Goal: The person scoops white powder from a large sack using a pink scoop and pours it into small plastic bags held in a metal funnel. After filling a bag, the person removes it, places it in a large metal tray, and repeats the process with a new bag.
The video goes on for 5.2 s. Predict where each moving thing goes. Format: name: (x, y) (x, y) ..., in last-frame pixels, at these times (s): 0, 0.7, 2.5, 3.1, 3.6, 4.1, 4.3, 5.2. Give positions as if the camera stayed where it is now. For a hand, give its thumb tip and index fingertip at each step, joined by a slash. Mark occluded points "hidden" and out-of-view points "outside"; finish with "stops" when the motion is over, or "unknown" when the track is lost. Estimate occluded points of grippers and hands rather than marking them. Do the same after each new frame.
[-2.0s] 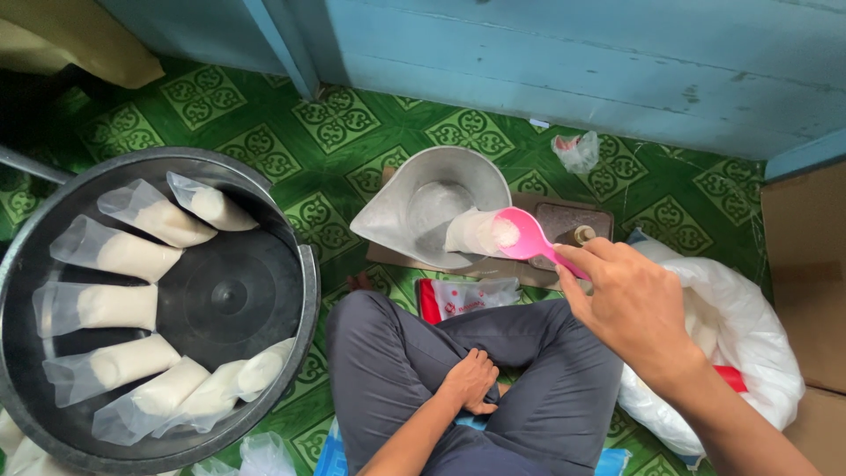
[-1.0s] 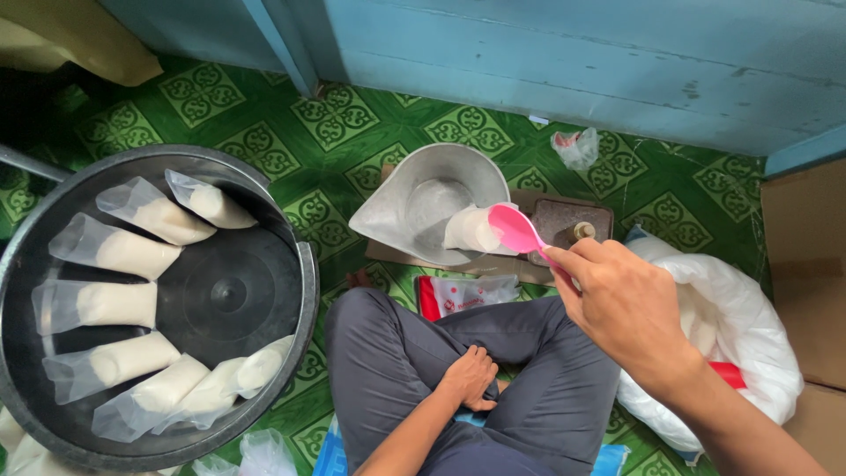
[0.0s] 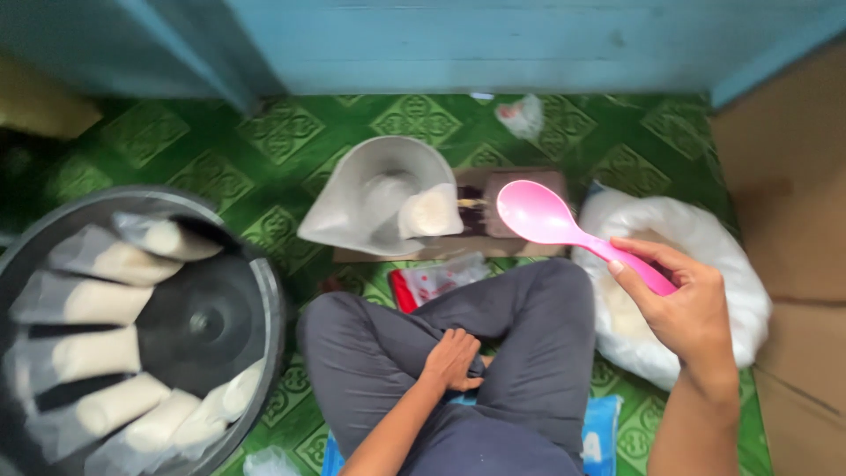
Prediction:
pink plastic scoop: (571, 231) (668, 299) (626, 68) (587, 101) (538, 120) (515, 143) (529, 136) (578, 221)
right hand: (613, 265)/(615, 244) (679, 349)/(674, 321) (738, 57)/(731, 55) (692, 88)/(670, 78) (630, 101)/(609, 90) (598, 123)/(579, 113) (612, 125)/(597, 115) (651, 246)/(645, 233)

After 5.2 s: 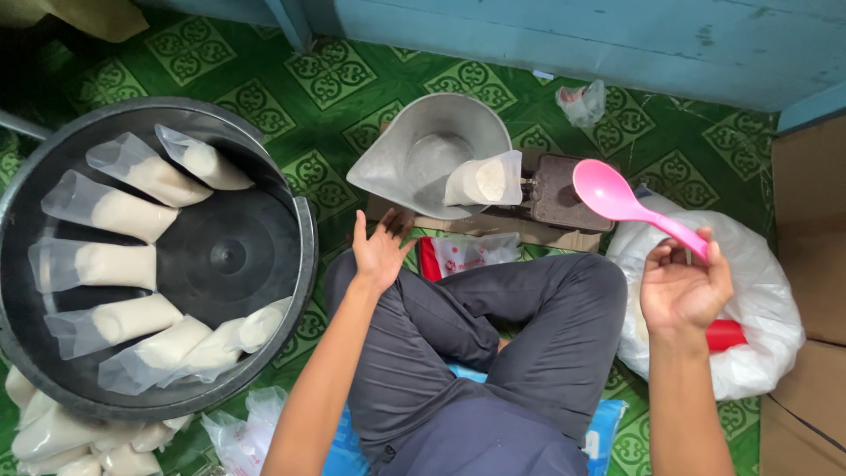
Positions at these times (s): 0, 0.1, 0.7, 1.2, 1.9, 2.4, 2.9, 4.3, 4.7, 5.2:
pink plastic scoop: (634, 209) (636, 215) (630, 225) (634, 230) (634, 231) (634, 231) (634, 229) (772, 313) (733, 295) (708, 280)
left hand: (360, 212)/(398, 206) (358, 211)/(401, 202) (367, 213)/(407, 203) (370, 214)/(404, 204) (370, 215)/(404, 206) (373, 215)/(404, 208) (373, 216)/(403, 207) (387, 220)/(406, 220) (399, 221)/(412, 221) (412, 256)/(416, 246)
right hand: (710, 245)/(705, 231) (709, 252)/(705, 240) (702, 263)/(696, 251) (705, 267)/(699, 255) (704, 269)/(698, 256) (702, 269)/(697, 257) (699, 267)/(694, 255) (735, 333)/(762, 326) (682, 296)/(689, 294) (660, 314)/(697, 307)

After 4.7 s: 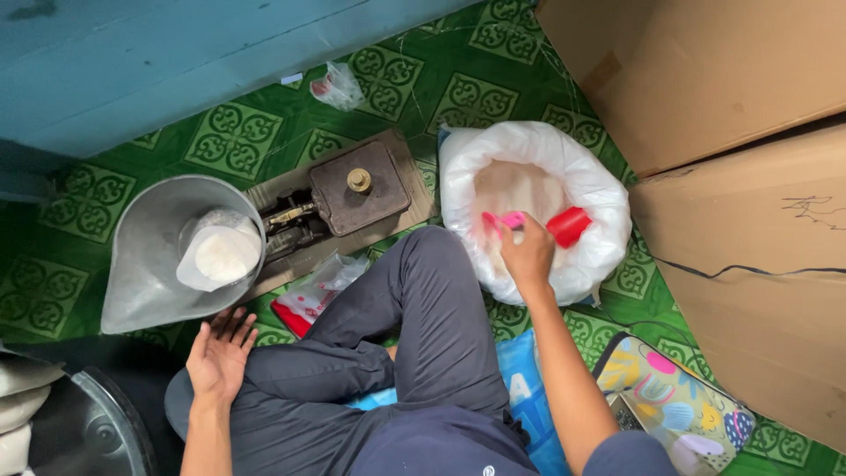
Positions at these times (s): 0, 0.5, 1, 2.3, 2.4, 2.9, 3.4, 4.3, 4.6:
pink plastic scoop: (505, 222) (469, 226) (469, 226) (469, 226) (469, 226) (469, 226) (469, 226) hidden hidden
small plastic bag of white powder: (219, 253) (219, 253) (219, 253) (228, 260) (230, 258) (230, 255) (224, 255) outside outside
left hand: (205, 323)/(228, 309) (249, 340)/(251, 326) (225, 362)/(218, 349) (216, 291)/(204, 295) (217, 290)/(205, 295) (214, 292)/(204, 296) (207, 296)/(201, 301) outside outside
right hand: (501, 225)/(507, 219) (490, 254)/(512, 231) (328, 271)/(316, 270) (240, 226)/(228, 235) (242, 226)/(231, 233) (242, 225)/(233, 230) (241, 218)/(232, 227) outside outside

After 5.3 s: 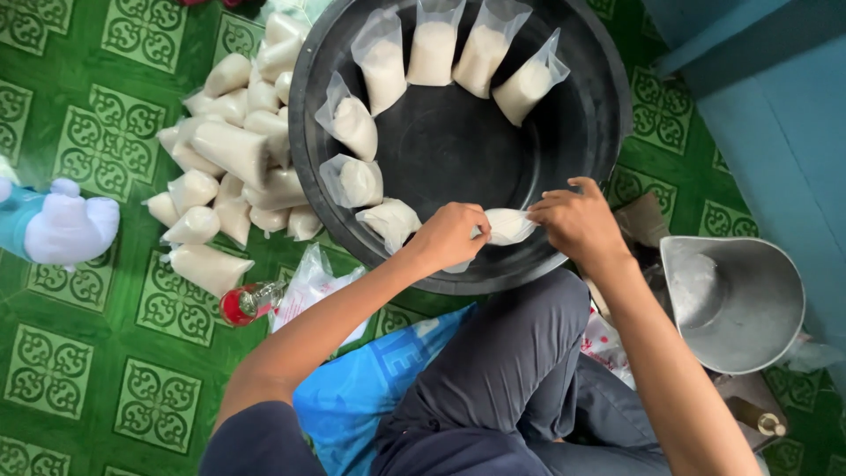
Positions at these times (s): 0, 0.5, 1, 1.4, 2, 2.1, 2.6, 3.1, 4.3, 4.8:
small plastic bag of white powder: (506, 226) (501, 236) stops
left hand: (485, 234)/(486, 240) (486, 250)/(484, 252) (489, 262)/(491, 238) (511, 228)/(500, 215) (472, 211)/(441, 201) (463, 210)/(428, 207) (425, 175)/(399, 149) (417, 147)/(403, 109) outside outside
right hand: (547, 220)/(536, 222) (541, 237)/(534, 240) (563, 242)/(540, 235) (603, 313)/(590, 303) (622, 392)/(619, 379) (622, 391)/(619, 377) (618, 393)/(614, 380) (615, 394)/(609, 381) outside/(501, 456) unknown

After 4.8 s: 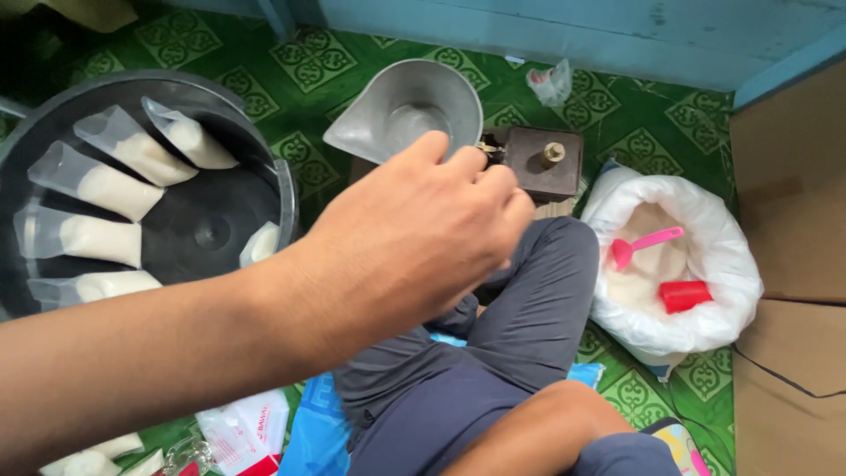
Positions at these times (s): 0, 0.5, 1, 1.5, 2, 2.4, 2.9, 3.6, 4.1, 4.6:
empty clear plastic bag: hidden hidden hidden hidden (495, 216) (529, 238) (508, 323) (474, 269) (538, 278) (567, 277)
empty clear plastic bag: hidden hidden hidden hidden (496, 212) (529, 234) (503, 314) (457, 262) (417, 247) (475, 285)
left hand: (482, 223)/(482, 230) (485, 271)/(470, 228) (401, 316)/(395, 292) (400, 310)/(396, 297) (400, 312)/(396, 300) (435, 293)/(435, 279) (504, 324)/(517, 287) (479, 277)/(460, 259) (420, 249)/(412, 249) (465, 278)/(473, 277)

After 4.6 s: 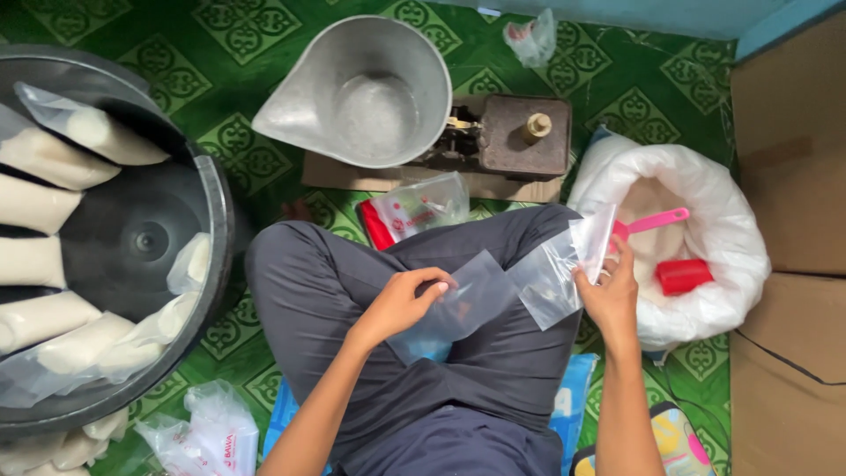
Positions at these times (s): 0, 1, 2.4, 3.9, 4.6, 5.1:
empty clear plastic bag: (560, 271) (535, 277) (495, 307) (486, 293) (519, 252) (508, 214)
empty clear plastic bag: (456, 307) (468, 265) stops
left hand: (445, 288)/(454, 284) (518, 277)/(504, 242) (483, 306)/(477, 254) (440, 265)/(464, 261) (485, 223)/(464, 227) (452, 205)/(447, 210)
right hand: (578, 271)/(616, 237) (563, 277)/(550, 250) (522, 287)/(504, 280) (506, 281)/(506, 286) (519, 258)/(529, 255) (514, 218)/(514, 206)

